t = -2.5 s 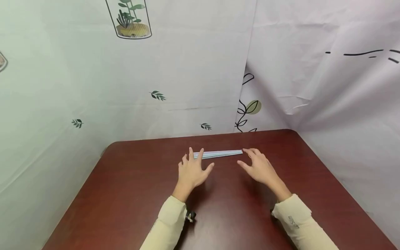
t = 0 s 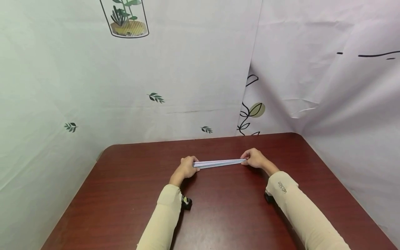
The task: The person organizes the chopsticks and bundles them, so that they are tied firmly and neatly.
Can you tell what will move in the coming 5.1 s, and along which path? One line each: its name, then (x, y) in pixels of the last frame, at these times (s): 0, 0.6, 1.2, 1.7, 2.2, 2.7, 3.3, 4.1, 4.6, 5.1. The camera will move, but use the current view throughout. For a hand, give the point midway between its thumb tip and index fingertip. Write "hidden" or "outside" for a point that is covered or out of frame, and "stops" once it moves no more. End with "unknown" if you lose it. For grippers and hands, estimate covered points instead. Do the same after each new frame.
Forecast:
bunch of pastel chopsticks: (219, 163) (219, 164) (220, 164) (220, 165) (220, 165) (220, 159) (222, 158) (224, 157) stops
left hand: (196, 168) (196, 169) (196, 170) (195, 170) (195, 169) (194, 164) (198, 162) (203, 159) stops

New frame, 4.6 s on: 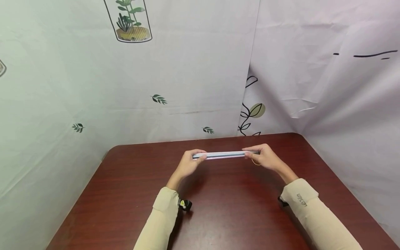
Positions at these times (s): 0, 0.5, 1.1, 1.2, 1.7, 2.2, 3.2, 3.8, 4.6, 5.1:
right hand: (243, 154) (243, 155) (240, 155) (239, 154) (238, 153) (238, 156) (237, 155) (235, 155) stops

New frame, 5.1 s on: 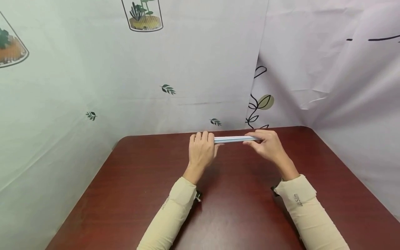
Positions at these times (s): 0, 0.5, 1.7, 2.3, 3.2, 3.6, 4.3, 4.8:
yellow rubber band: hidden hidden (265, 150) (269, 142) (259, 133) (253, 130) (247, 131) (248, 132)
right hand: (243, 141) (244, 141) (270, 152) (265, 134) (253, 130) (246, 129) stops

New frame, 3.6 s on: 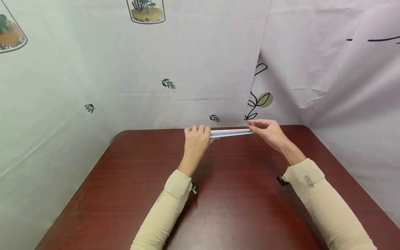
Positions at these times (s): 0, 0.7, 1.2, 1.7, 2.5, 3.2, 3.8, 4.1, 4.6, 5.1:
right hand: (246, 126) (242, 127) (244, 127) (249, 125) (245, 128) (243, 133) (242, 135) (250, 128) stops

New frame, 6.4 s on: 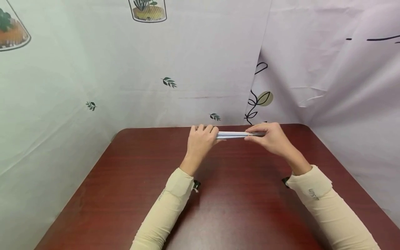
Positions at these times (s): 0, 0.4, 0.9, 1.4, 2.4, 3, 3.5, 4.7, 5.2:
yellow rubber band: (251, 134) (249, 133) (246, 133) (242, 134) (235, 134) (235, 132) (236, 131) (238, 132) (237, 135)
right hand: (245, 136) (248, 136) (242, 136) (240, 137) (234, 134) (245, 132) (245, 132) (249, 132) (249, 139)

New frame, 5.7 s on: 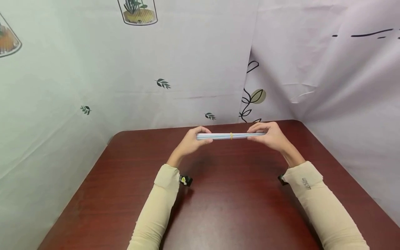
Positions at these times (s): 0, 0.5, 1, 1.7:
bunch of pastel chopsticks: (230, 136) (224, 131) (222, 137) (221, 142)
yellow rubber band: (231, 136) (225, 131) (223, 136) (221, 141)
left hand: (209, 137) (204, 133) (202, 138) (202, 143)
right hand: (247, 137) (241, 130) (239, 136) (237, 141)

